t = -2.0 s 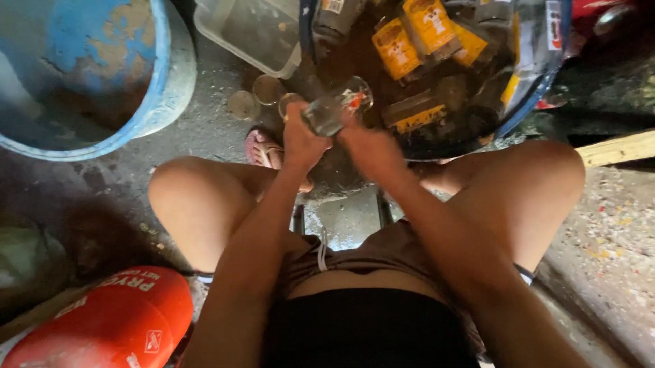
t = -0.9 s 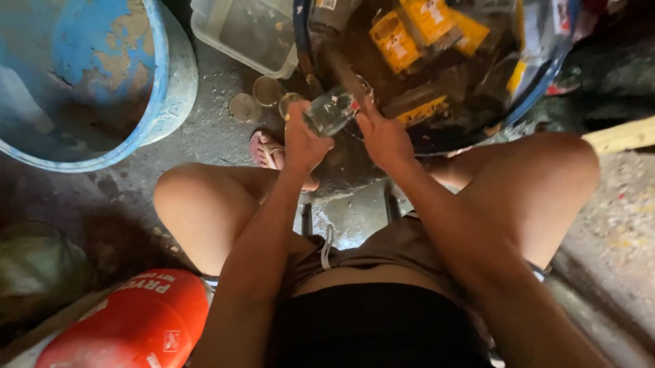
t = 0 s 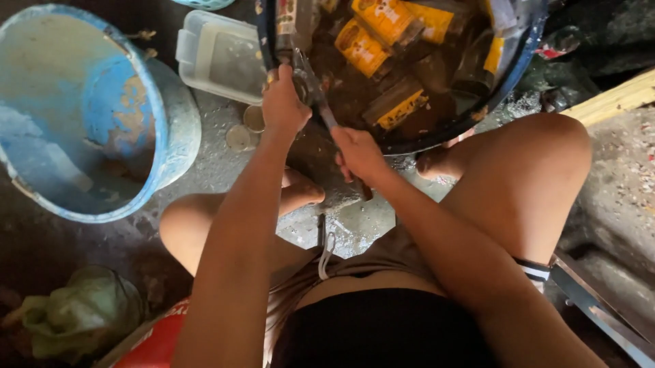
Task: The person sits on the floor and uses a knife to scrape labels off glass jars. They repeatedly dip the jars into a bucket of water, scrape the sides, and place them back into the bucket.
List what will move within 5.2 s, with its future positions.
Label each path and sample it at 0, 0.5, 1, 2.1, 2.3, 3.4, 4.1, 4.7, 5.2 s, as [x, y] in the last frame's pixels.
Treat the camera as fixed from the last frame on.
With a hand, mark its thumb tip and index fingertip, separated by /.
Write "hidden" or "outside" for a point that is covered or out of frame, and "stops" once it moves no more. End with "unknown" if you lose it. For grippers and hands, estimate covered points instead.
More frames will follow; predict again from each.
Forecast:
knife with dark handle: [326, 114] [305, 138] [310, 133] [317, 124] [314, 125] [343, 131] [323, 116] [322, 101] [320, 114]
clear glass jar with label scraps: [301, 82] [311, 123] [312, 118] [310, 120] [309, 121] [321, 82] [299, 123] [306, 123] [304, 120]
left hand: [300, 105]/[291, 82] [310, 150]/[277, 124] [310, 147]/[284, 136] [313, 151]/[281, 129] [313, 152]/[281, 129] [310, 98]/[307, 67] [298, 155]/[271, 127] [305, 155]/[278, 127] [292, 146]/[281, 125]
right hand: [334, 129]/[328, 143] [321, 159]/[322, 143] [324, 160]/[328, 144] [339, 150]/[339, 154] [340, 141]/[342, 148] [341, 122]/[338, 134] [343, 146]/[340, 137] [334, 128]/[338, 111] [335, 144]/[337, 146]

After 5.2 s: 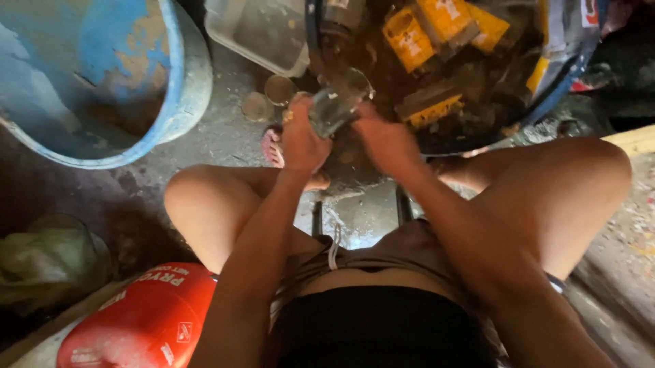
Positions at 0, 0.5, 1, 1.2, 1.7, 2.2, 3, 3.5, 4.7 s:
knife with dark handle: [350, 100] [359, 88] [347, 104] [364, 85] [336, 111] [383, 112] [363, 91] [354, 92] [334, 103]
clear glass jar with label scraps: [340, 102] [337, 104] [338, 102] [334, 102] [333, 102] [346, 86] [339, 99] stops
left hand: [320, 127]/[315, 102] [320, 130]/[315, 108] [330, 136]/[305, 95] [331, 134]/[305, 98] [326, 135]/[300, 96] [334, 111]/[325, 78] [331, 135]/[310, 96] [331, 138]/[313, 101] [328, 133]/[316, 96]
right hand: [359, 134]/[360, 136] [364, 122]/[366, 120] [360, 126]/[363, 122] [365, 114]/[375, 97] [350, 136]/[348, 135] [384, 112]/[377, 123] [370, 116]/[372, 108] [358, 122]/[361, 115] [365, 128]/[366, 122]

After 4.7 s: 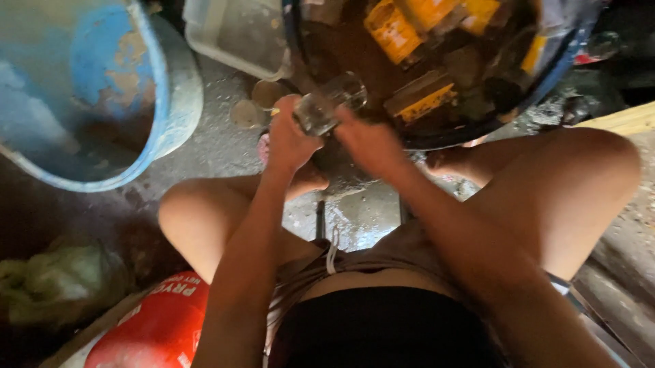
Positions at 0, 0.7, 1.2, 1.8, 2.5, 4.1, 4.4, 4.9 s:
knife with dark handle: [323, 104] [350, 103] [329, 118] [354, 95] [363, 94] hidden hidden hidden
clear glass jar with label scraps: [331, 103] [335, 74] [324, 107] [329, 115] [288, 115] [279, 134] stops
left hand: [317, 137]/[302, 101] [328, 95]/[323, 61] [313, 142]/[293, 109] [321, 149]/[301, 113] [280, 142]/[259, 101] [323, 109]/[317, 90] [355, 87]/[344, 85] [316, 20]/[314, 24]
right hand: [357, 127]/[358, 121] [353, 111]/[346, 102] [348, 136]/[351, 129] [363, 122]/[367, 104] [383, 131]/[390, 131] outside/[465, 11] outside [453, 6]/outside

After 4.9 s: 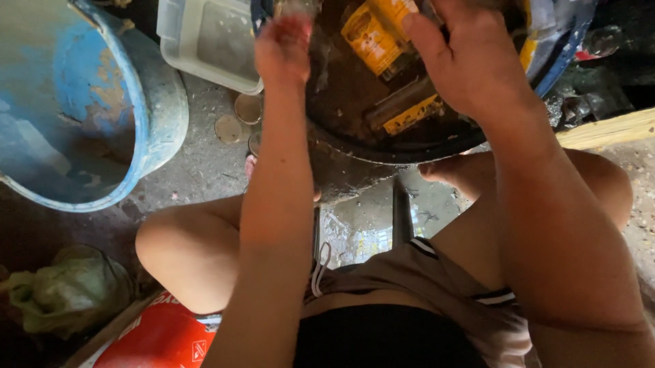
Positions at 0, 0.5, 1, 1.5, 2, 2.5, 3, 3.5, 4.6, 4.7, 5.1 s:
knife with dark handle: hidden [423, 13] [418, 12] [418, 7] [373, 22] [342, 132] [335, 129] [339, 128] [329, 131] hidden hidden
glass jar with red, white and yellow labels: [292, 24] [292, 24] [292, 13] [307, 11] [291, 66] [288, 148] [289, 153] [303, 155] [299, 135] [304, 136] [270, 127]
left hand: [289, 28]/[287, 34] [346, 112]/[333, 108] [297, 37]/[257, 25] [333, 37]/[294, 39] [292, 91]/[261, 65] [299, 160]/[273, 137] [303, 163]/[274, 140] [311, 170]/[293, 143] [289, 133]/[303, 138] [292, 134]/[306, 138] [264, 133]/[283, 137]
right hand: [413, 28]/outside [412, 25]/outside [407, 29]/outside [406, 24]/outside [386, 57]/[390, 48] [347, 155]/[354, 136] [345, 161]/[338, 152] [349, 144]/[349, 131] [342, 154]/[344, 144] [336, 148]/[346, 122] [426, 54]/[442, 37]

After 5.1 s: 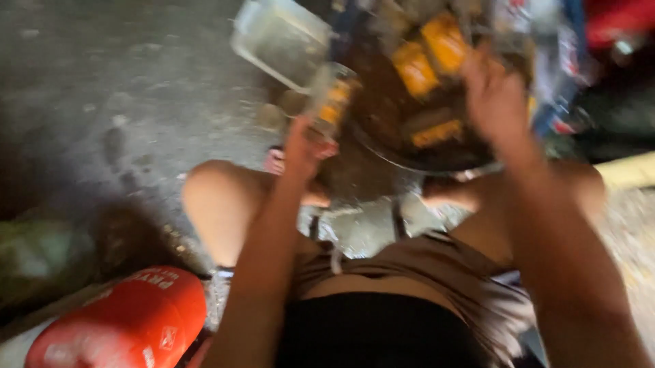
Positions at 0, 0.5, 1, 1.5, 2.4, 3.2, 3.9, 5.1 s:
knife with dark handle: hidden hidden hidden hidden [523, 11] [515, 9] hidden [476, 94]
glass jar with red, white and yellow labels: [331, 102] [441, 107] [456, 98] stops
glass jar with worn yellow label: hidden hidden hidden hidden hidden hidden [379, 70] [441, 114]
left hand: [310, 116]/[321, 127] [427, 120]/[407, 104] [443, 117]/[414, 94] [361, 94]/[347, 92] [353, 84]/[344, 45] [377, 88]/[348, 59] [381, 72]/[369, 42] [462, 74]/[436, 90]
right hand: [465, 71]/[475, 65] [554, 24]/[543, 41] [552, 8]/[543, 27] [539, 4]/outside [523, 13]/[514, 16] [515, 13]/[513, 3] [512, 16]/outside [446, 108]/[447, 124]

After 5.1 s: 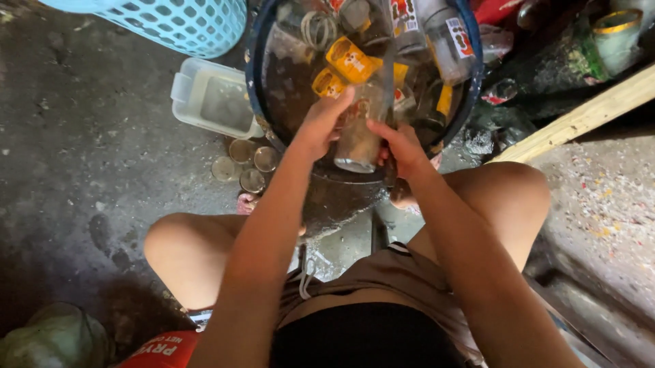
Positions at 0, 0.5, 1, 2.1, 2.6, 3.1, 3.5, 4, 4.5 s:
knife with dark handle: [389, 102] [360, 114] [326, 143] [311, 158] [299, 155] [288, 174] [331, 147] [324, 142] [302, 156]
glass jar with worn yellow label: [362, 129] [312, 127] [301, 157] [303, 159] [297, 159] [300, 161] [294, 158] [290, 157] [293, 162]
left hand: [361, 92]/[353, 108] [316, 151]/[283, 137] [305, 180]/[279, 166] [305, 185]/[283, 164] [299, 182]/[278, 171] [305, 187]/[280, 171] [277, 172]/[272, 171] [298, 183]/[266, 163] [299, 187]/[271, 166]
right hand: [364, 122]/[375, 135] [358, 102]/[350, 117] [337, 180]/[337, 171] [323, 183]/[324, 181] [322, 185]/[324, 164] [319, 188]/[313, 172] [336, 158]/[342, 163] [330, 159]/[336, 162] [319, 184]/[325, 176]

